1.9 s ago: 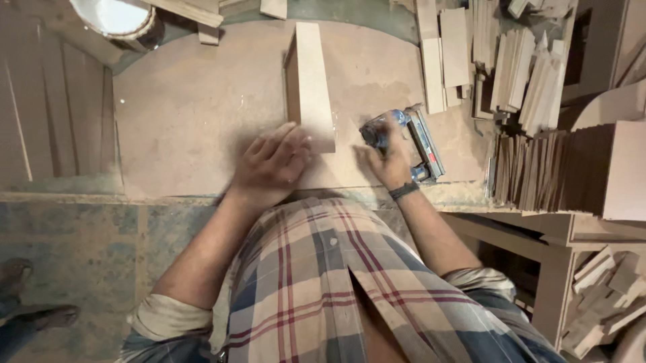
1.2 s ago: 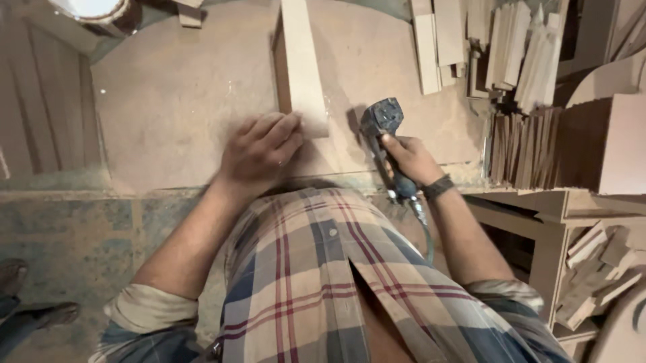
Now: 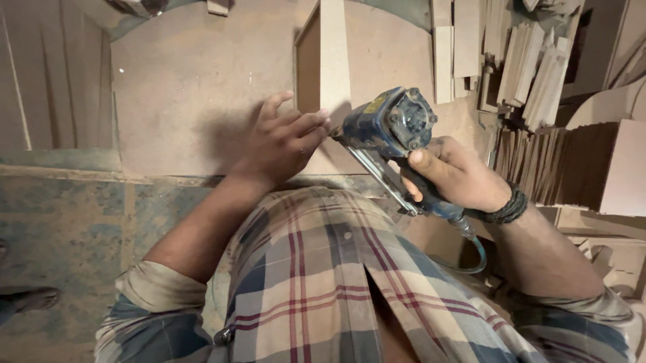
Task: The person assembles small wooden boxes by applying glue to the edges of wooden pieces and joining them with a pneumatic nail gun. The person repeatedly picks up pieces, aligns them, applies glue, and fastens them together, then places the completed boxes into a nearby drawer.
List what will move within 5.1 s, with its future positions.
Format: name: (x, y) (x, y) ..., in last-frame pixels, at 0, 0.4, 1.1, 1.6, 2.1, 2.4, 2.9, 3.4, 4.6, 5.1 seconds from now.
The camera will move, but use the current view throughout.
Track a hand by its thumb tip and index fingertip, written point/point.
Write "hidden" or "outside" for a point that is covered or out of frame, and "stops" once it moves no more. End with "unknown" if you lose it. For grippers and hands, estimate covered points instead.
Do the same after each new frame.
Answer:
shallow square wooden box: (324, 66) (325, 67) (326, 71) (328, 71) (354, 129) (352, 82) (349, 71) (348, 74) (350, 77) (349, 81)
blue pneumatic nail gun: (396, 141) (408, 144) (414, 145) (422, 122) (429, 139) (429, 139) (429, 139) (429, 139) (429, 139) (418, 129)
left hand: (321, 132)/(325, 130) (321, 131)/(326, 129) (321, 130)/(324, 130) (352, 133)/(293, 59) (341, 110)/(362, 96) (339, 99)/(361, 72) (336, 127)/(350, 117) (343, 136)/(354, 129) (346, 137)/(352, 132) (351, 148)/(350, 141)
right hand: (412, 152)/(411, 191) (427, 149)/(420, 190) (442, 148)/(423, 178) (421, 138)/(433, 126) (375, 152)/(383, 122) (352, 141)/(357, 127) (357, 130)/(364, 109) (361, 129)/(365, 118) (360, 137)/(363, 134) (412, 139)/(459, 118)

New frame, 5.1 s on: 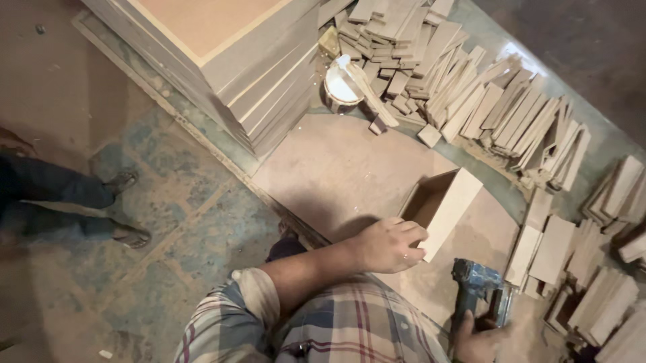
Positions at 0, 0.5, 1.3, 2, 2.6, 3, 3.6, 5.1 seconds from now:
blue pneumatic nail gun: (476, 294) (474, 327) (483, 301) (478, 294) (480, 294) (489, 295) (507, 308) (504, 296)
left hand: (416, 261)/(418, 255) (420, 263)/(405, 259) (414, 261)/(425, 253) (411, 261)/(424, 254) (412, 263)/(424, 254) (413, 261)/(424, 254) (408, 258)/(422, 252) (428, 259)/(432, 209)
right hand: (465, 303)/(522, 312) (488, 325)/(466, 324) (506, 325)/(473, 329) (505, 321)/(474, 332) (504, 319)/(473, 322) (515, 322)/(481, 320) (538, 330)/(507, 323) (425, 260)/(423, 244)

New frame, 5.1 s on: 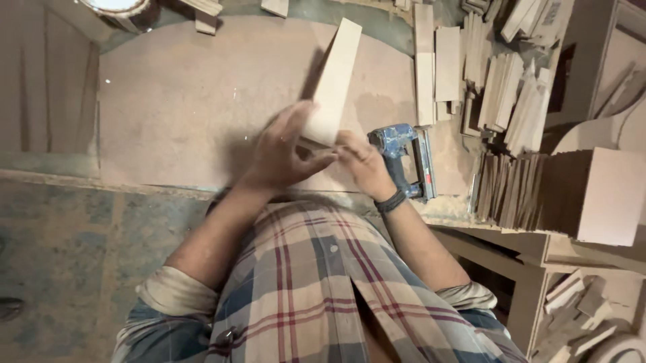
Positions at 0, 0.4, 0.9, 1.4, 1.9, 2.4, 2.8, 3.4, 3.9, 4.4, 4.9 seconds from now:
shallow square wooden box: (327, 89) (308, 131) (298, 112) (346, 101) (313, 105) (292, 85) (301, 86) (297, 80) stops
left hand: (336, 155)/(312, 100) (240, 123)/(252, 98) (264, 107)/(311, 108) (275, 104)/(306, 110) (217, 71)/(223, 51) (305, 154)/(289, 130) (307, 156)/(300, 151) (296, 150)/(294, 135) (301, 152)/(306, 143) (297, 155)/(302, 144) (304, 149)/(306, 140)
right hand: (338, 152)/(329, 137) (354, 145)/(382, 111) (314, 160)/(349, 110) (382, 97)/(417, 54) (365, 138)/(368, 135) (332, 157)/(344, 128) (319, 153)/(327, 138) (320, 147)/(326, 130) (322, 146)/(321, 133) (312, 177)/(325, 136) (378, 163)/(415, 137)

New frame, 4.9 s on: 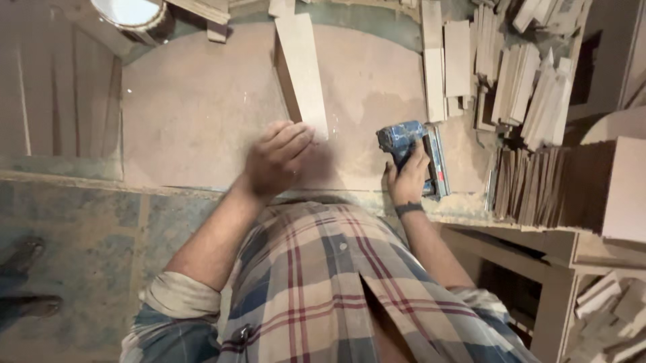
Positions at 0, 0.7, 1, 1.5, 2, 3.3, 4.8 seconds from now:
shallow square wooden box: (301, 81) (298, 79) (299, 78) (298, 77) (296, 76) (264, 1) hidden
blue pneumatic nail gun: (412, 153) (391, 177) (392, 152) (373, 146) (380, 144) (333, 169) (333, 169)
left hand: (310, 148)/(312, 139) (309, 152)/(313, 141) (312, 145)/(311, 144) (315, 145)/(315, 137) (316, 145)/(315, 136) (118, 188)/(57, 108) unknown
right hand: (389, 162)/(425, 134) (390, 168)/(388, 180) (411, 169)/(407, 194) (394, 159)/(398, 193) (401, 157)/(402, 186) (354, 44)/(341, 14) unknown

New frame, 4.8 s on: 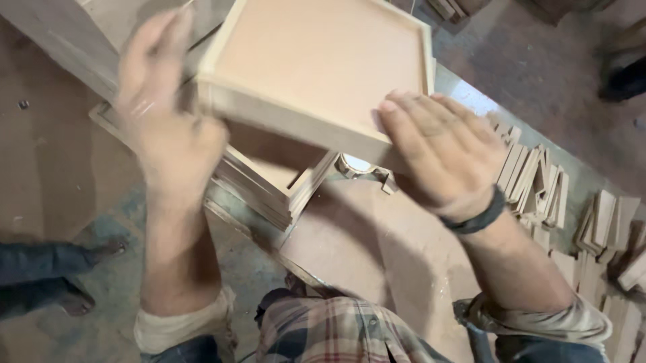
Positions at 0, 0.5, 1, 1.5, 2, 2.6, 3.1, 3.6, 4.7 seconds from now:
shallow square wooden box: (318, 71) (301, 74) (271, 93) (266, 95) (267, 93) hidden hidden hidden hidden
blue pneumatic nail gun: (462, 311) hidden hidden hidden hidden (484, 329) (493, 336) stops
bunch of short wooden strips: hidden hidden hidden hidden hidden hidden hidden (628, 346) (383, 269)
left hand: (188, 93)/(174, 38) (302, 196)/(222, 136) (306, 191)/(218, 141) (309, 190)/(223, 146) (309, 181)/(224, 140) (348, 294)/(350, 286) (436, 320)/(434, 317) (432, 339)/(432, 327) (387, 262)/(383, 266)
right hand: (379, 131)/(384, 106) (367, 94)/(370, 68) (363, 63)/(357, 51) (379, 49)/(355, 63) (379, 47)/(375, 76) (492, 320)/(490, 318) outside (607, 359)/(616, 358) outside

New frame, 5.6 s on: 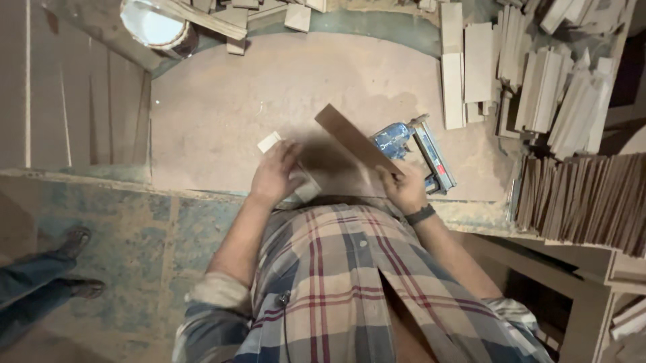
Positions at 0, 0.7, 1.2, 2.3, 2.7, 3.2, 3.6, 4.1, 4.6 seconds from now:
bunch of short wooden strips: (289, 165) (281, 170) (272, 158) (288, 139) (337, 141) (326, 155) (325, 156) (325, 150) (327, 150)
thin square MDF panel: (358, 143) (407, 134) (499, 150) (489, 162) stops
long wooden strips: hidden hidden hidden (424, 39) (345, 143) (332, 158) stops
left hand: (306, 179)/(303, 144) (281, 193)/(267, 149) (267, 175)/(257, 148) (286, 146)/(277, 129) (347, 161)/(345, 126) (330, 171)/(324, 131) (324, 166)/(328, 132) (326, 165)/(332, 146) (329, 165)/(324, 140)
right hand: (377, 170)/(379, 169) (420, 162)/(419, 166) (519, 171)/(514, 172) (402, 88)/(404, 87) (344, 163)/(349, 134) (334, 174)/(330, 146) (331, 167)/(328, 143) (330, 166)/(327, 148) (330, 167)/(326, 143)

